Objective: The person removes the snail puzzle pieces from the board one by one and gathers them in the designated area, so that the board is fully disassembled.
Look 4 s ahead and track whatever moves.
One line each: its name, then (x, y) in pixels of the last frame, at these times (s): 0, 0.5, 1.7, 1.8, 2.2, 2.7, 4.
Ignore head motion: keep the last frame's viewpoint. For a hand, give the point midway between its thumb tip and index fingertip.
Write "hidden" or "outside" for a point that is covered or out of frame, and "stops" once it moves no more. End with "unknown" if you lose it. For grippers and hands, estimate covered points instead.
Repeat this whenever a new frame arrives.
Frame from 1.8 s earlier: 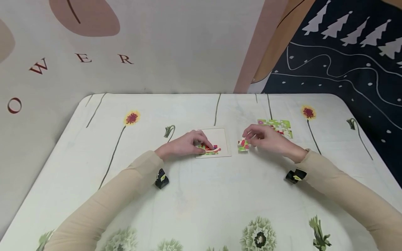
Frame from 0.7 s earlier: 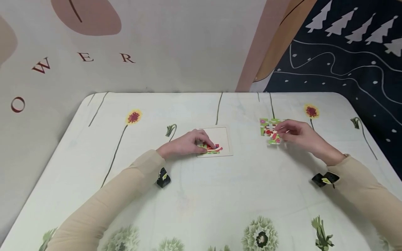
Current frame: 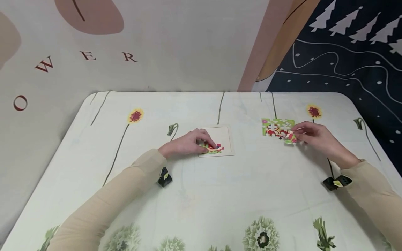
right hand: (289, 132) (292, 136) (283, 137) (280, 137) (263, 138) (240, 141) (216, 147)

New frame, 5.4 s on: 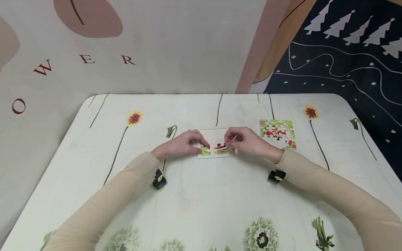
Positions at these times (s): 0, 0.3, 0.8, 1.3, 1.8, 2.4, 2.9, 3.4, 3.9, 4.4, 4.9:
puzzle piece with red and purple stripes: (221, 148) (227, 146) (240, 145) (253, 143) (268, 140) (276, 141) (278, 142) stops
right hand: (222, 144) (227, 143) (240, 142) (253, 140) (268, 138) (275, 139) (276, 140) (275, 141) (276, 142) (274, 138) (250, 136)

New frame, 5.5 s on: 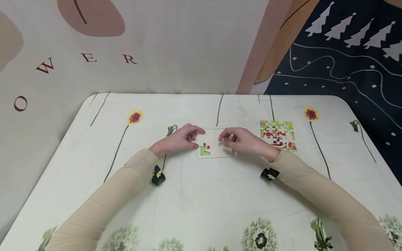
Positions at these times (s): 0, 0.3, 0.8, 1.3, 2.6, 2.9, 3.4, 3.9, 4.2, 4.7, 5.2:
green corner puzzle piece with yellow curve: (205, 150) (205, 150) (205, 150) (205, 149) (217, 147) (224, 145) (242, 144) (251, 143) (258, 142) (264, 143) (266, 143)
right hand: (217, 143) (207, 147) (203, 148) (202, 146) (215, 142) (223, 139) (240, 138) (250, 139) (256, 137) (262, 140) (264, 140)

